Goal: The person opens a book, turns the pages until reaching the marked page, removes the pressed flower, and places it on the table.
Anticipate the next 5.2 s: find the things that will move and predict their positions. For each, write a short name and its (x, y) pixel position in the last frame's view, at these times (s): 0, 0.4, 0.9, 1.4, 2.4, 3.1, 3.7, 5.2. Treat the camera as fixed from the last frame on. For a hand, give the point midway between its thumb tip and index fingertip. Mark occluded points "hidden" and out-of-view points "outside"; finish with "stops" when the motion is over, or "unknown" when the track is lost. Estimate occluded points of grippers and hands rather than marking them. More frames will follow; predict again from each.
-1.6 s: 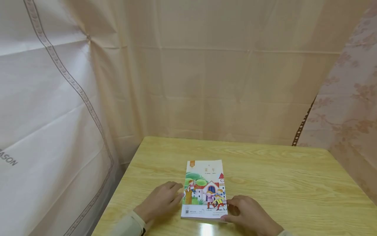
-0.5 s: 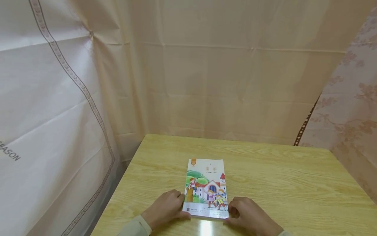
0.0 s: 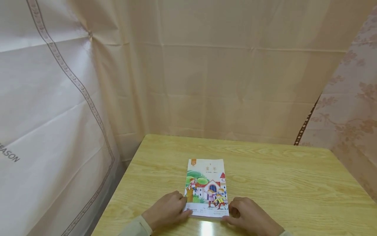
illustrated children's paperback book: (206, 188) (207, 188) (207, 188) (206, 187) (204, 189) (195, 187) (191, 187) (190, 186)
left hand: (189, 210) (190, 211) (190, 210) (192, 210) (191, 199) (179, 201) (187, 204) (195, 207)
right hand: (227, 217) (227, 216) (227, 217) (223, 212) (223, 218) (225, 219) (225, 219) (223, 207)

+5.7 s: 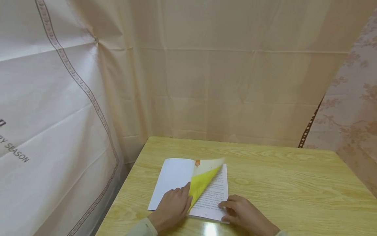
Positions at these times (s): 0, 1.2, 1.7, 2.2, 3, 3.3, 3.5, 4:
left hand: (192, 191) (190, 202) (192, 203) (192, 204) (194, 207) stops
right hand: (221, 213) (223, 218) (223, 218) (223, 217) (226, 218) (226, 218) (226, 218) (225, 215)

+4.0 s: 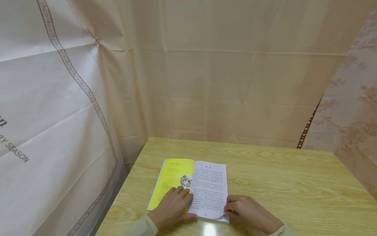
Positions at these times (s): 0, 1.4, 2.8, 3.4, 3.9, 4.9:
left hand: (195, 208) (194, 199) (187, 200) (193, 209) (195, 209) (196, 209)
right hand: (224, 215) (224, 203) (221, 217) (223, 217) (226, 217) (224, 206)

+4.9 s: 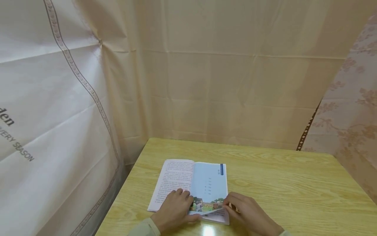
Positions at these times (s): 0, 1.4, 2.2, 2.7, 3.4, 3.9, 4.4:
left hand: (196, 210) (193, 200) (193, 208) (196, 210) (194, 205) (188, 203) (192, 201)
right hand: (224, 207) (224, 219) (227, 216) (227, 207) (226, 213) (225, 221) (225, 221)

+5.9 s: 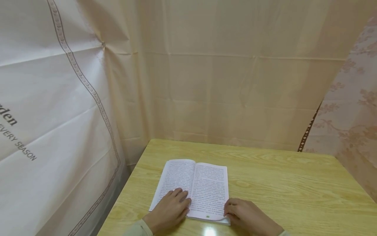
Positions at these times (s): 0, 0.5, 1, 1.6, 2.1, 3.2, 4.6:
left hand: (190, 205) (194, 211) (194, 210) (193, 199) (194, 202) (196, 213) (191, 201)
right hand: (226, 217) (227, 217) (224, 209) (226, 211) (225, 220) (226, 212) (224, 219)

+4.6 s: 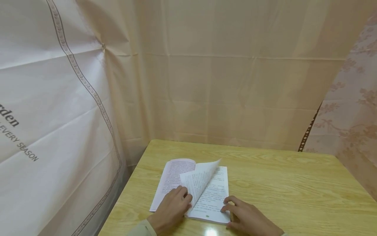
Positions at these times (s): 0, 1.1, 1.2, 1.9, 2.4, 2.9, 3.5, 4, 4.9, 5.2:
left hand: (191, 201) (192, 212) (192, 212) (193, 213) (195, 214) (195, 212) (194, 213) (191, 207) (190, 201) (190, 200)
right hand: (224, 220) (225, 220) (225, 220) (227, 217) (226, 218) (228, 207) (223, 218) (223, 219) (222, 205) (220, 200)

